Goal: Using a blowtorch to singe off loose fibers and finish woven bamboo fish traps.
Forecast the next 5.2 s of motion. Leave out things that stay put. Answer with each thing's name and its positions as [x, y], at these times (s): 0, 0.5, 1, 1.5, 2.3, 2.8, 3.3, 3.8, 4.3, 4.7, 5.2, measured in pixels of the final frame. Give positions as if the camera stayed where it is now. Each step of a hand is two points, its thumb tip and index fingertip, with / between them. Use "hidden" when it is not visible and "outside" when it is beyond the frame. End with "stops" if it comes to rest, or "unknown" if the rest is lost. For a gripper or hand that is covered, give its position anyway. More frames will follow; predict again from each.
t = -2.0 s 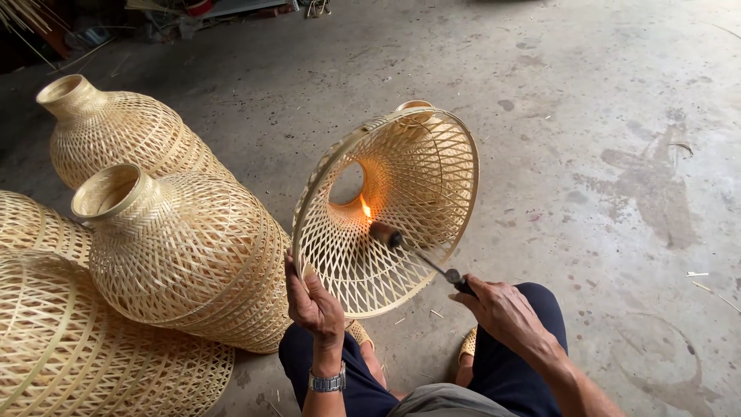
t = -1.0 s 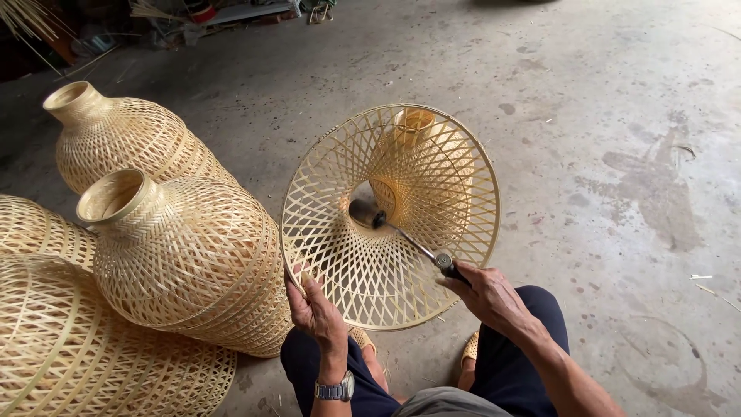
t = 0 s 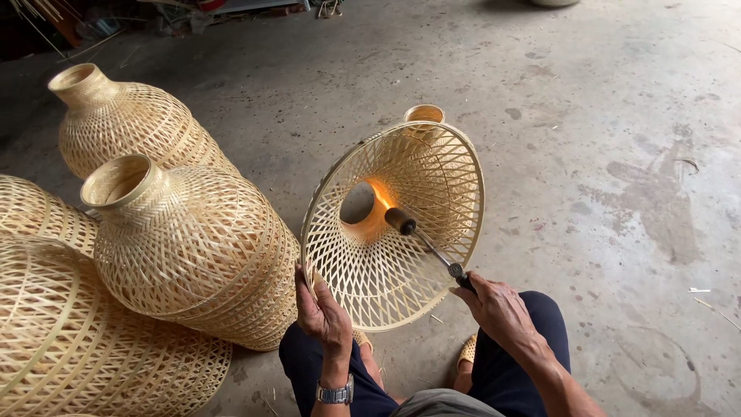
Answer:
gas blowtorch: [434, 250] [407, 255] [443, 212] [478, 236] [440, 304] [443, 275] [417, 283] [392, 275] [396, 272] [396, 247] [411, 236]
woven bamboo fish trap: [391, 225] [397, 225] [398, 228] [365, 218] [378, 193] [388, 192] [397, 193] [407, 200] [421, 223] [420, 226] [413, 243]
left hand: [319, 283]/[300, 265] [321, 283]/[303, 265] [320, 280]/[301, 261] [295, 280]/[274, 261] [288, 266]/[270, 251] [280, 261]/[258, 243] [276, 263]/[255, 241] [289, 274]/[283, 254] [318, 287]/[310, 269] [320, 288]/[313, 272] [326, 291]/[314, 276]
right hand: [456, 289]/[469, 285] [439, 293]/[444, 278] [471, 262]/[478, 256] [499, 284]/[513, 281] [478, 342]/[486, 341] [472, 321]/[482, 323] [460, 331]/[465, 333] [441, 322]/[449, 327] [439, 311]/[448, 313] [427, 304]/[435, 301] [438, 283]/[451, 282]

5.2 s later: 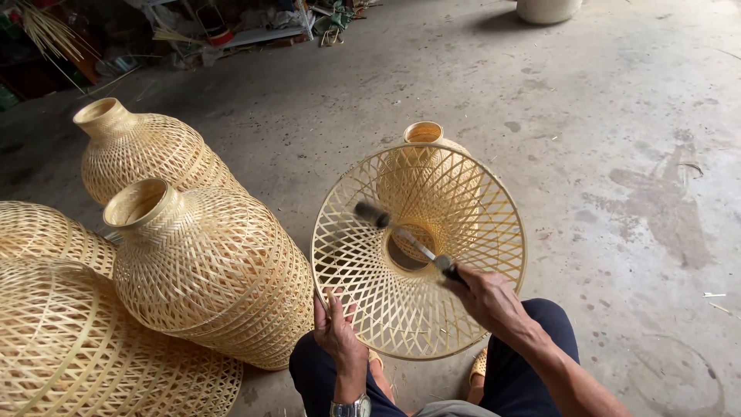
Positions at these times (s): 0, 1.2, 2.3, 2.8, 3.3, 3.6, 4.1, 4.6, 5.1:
gas blowtorch: [415, 243] [435, 217] [433, 251] [405, 242] [392, 253] [408, 264] [448, 236] [392, 287] [464, 252]
woven bamboo fish trap: [417, 250] [378, 250] [368, 233] [375, 233] [381, 236] [380, 238] [365, 238] stops
left hand: [333, 298]/[321, 285] [313, 301]/[294, 285] [313, 295]/[294, 277] [322, 292]/[302, 276] [326, 295]/[307, 278] [317, 297]/[300, 279] [304, 299]/[288, 281] stops
right hand: [441, 288]/[454, 287] [456, 268]/[457, 260] [456, 288]/[471, 287] [430, 281]/[444, 278] [424, 286]/[439, 283] [439, 290]/[451, 287] [473, 274]/[487, 271] [430, 323]/[435, 311] [491, 292]/[506, 289]

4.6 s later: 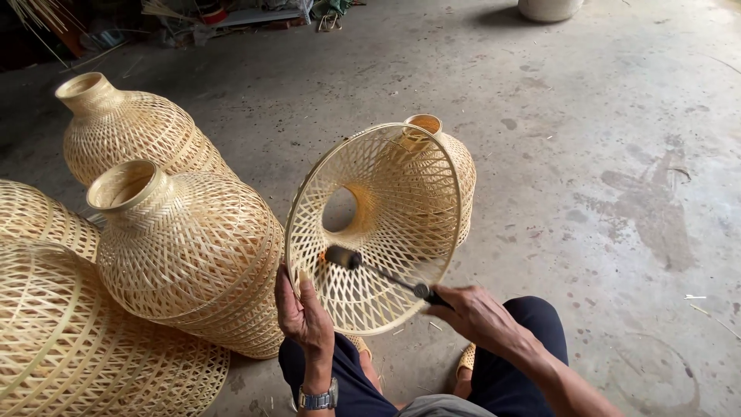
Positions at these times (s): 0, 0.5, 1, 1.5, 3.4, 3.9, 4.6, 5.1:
gas blowtorch: [389, 278] [461, 244] [387, 258] [561, 176] hidden hidden [487, 135] [443, 161]
woven bamboo fish trap: [370, 228] [361, 234] [376, 230] [411, 237] [98, 261] [94, 253] [82, 276] [82, 276]
woven bamboo fish trap: [430, 163] [430, 163] [430, 163] [430, 163] [430, 163] [430, 163] [430, 163] [348, 175]
left hand: [303, 282]/[286, 263] [303, 286]/[286, 266] [298, 287]/[279, 267] [307, 282]/[299, 262] [139, 190]/[128, 197] [114, 203]/[110, 199] [113, 237]/[72, 207] [337, 190]/[328, 172]
right hand: [427, 315]/[432, 302] [487, 284]/[502, 281] [427, 305]/[436, 299] [540, 243]/[548, 243] unknown

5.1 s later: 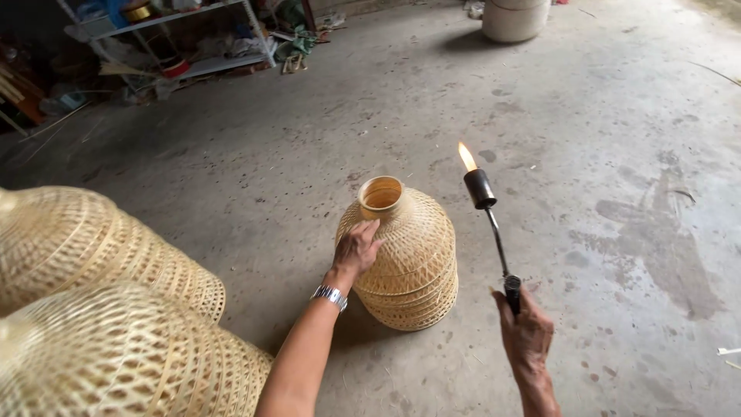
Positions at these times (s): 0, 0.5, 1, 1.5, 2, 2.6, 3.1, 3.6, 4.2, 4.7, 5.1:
gas blowtorch: [498, 237] [474, 242] [494, 247] [504, 295] [524, 308] [521, 304] [538, 241] [486, 236] [469, 254] [520, 318] [518, 318]
woven bamboo fish trap: [395, 235] [380, 238] [386, 217] [404, 243] [399, 216] [411, 229] [440, 245] [489, 285] [505, 318] [410, 239] [410, 224]
left hand: [383, 241]/[378, 221] [381, 218]/[372, 206] [372, 209]/[363, 213] [392, 258]/[399, 253] [415, 269]/[416, 262] [424, 284]/[427, 277] [440, 301]/[441, 296] [451, 320]/[452, 311] [464, 330]/[474, 330] [423, 281]/[405, 268] [426, 280]/[394, 260]
right hand: [497, 293]/[512, 290] [477, 299]/[490, 296] [497, 302]/[510, 299] [545, 352]/[546, 333] [563, 379]/[569, 344] [562, 373]/[569, 344] [539, 314]/[570, 312] [513, 291]/[528, 291] [496, 313]/[509, 311] [553, 378]/[561, 364] [549, 388]/[557, 384]

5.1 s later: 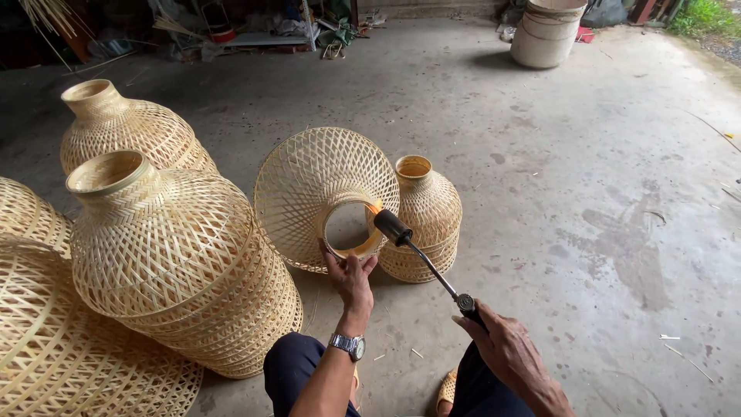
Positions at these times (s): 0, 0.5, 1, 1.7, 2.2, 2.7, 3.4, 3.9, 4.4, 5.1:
gas blowtorch: [432, 269] [414, 273] [414, 273] [453, 287] [463, 269] [464, 257] [446, 273] [469, 258] [489, 257] [450, 287]
woven bamboo fish trap: [328, 200] [356, 206] [334, 199] [352, 196] [350, 200] [344, 206] [342, 215] [351, 226] [352, 233] [354, 234]
left hand: [352, 253]/[320, 239] [357, 256]/[344, 240] [350, 259]/[337, 245] [321, 267]/[327, 264] [307, 266]/[308, 257] [300, 266]/[301, 261] [294, 272]/[293, 262] [297, 277]/[297, 265] [289, 281]/[292, 271] [302, 271]/[300, 260]
right hand: [461, 322]/[468, 317] [446, 329]/[450, 316] [457, 334]/[460, 317] [499, 325]/[512, 342] [499, 316]/[507, 325] [497, 308]/[501, 305] [484, 317]/[493, 317] [498, 309]/[501, 303] [518, 305]/[523, 309] [491, 325]/[498, 329]

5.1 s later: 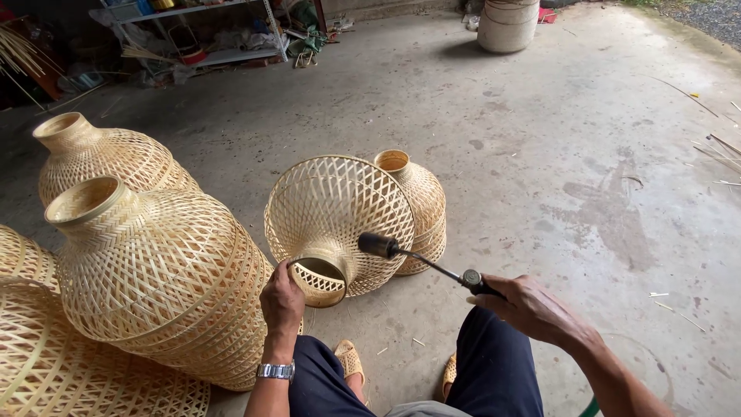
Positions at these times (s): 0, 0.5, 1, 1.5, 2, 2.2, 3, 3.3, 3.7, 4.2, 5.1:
gas blowtorch: [433, 264] [431, 277] [424, 276] [427, 285] [433, 292] [449, 284] [479, 299] [469, 294] [442, 289] [447, 268] [432, 278]
woven bamboo fish trap: [338, 228] [338, 243] [344, 244] [362, 250] [366, 263] [382, 252] [366, 244] [358, 240] [361, 245] [353, 241] [352, 240]
left hand: [291, 269]/[288, 259] [296, 265]/[299, 255] [306, 259]/[309, 255] [323, 248]/[323, 240] [332, 253]/[304, 245] [325, 265]/[318, 264] [310, 275]/[318, 275] [314, 275]/[317, 273] [312, 275]/[319, 272] [312, 275]/[322, 272] [316, 267]/[322, 270]
right hand: [474, 294]/[483, 297] [469, 303]/[477, 298] [466, 300]/[464, 293] [469, 313]/[468, 303] [474, 323]/[469, 306] [489, 327]/[489, 308] [510, 355]/[518, 351] [492, 348]/[502, 345] [468, 329]/[487, 332] [468, 308]/[480, 312] [460, 313]/[470, 309]

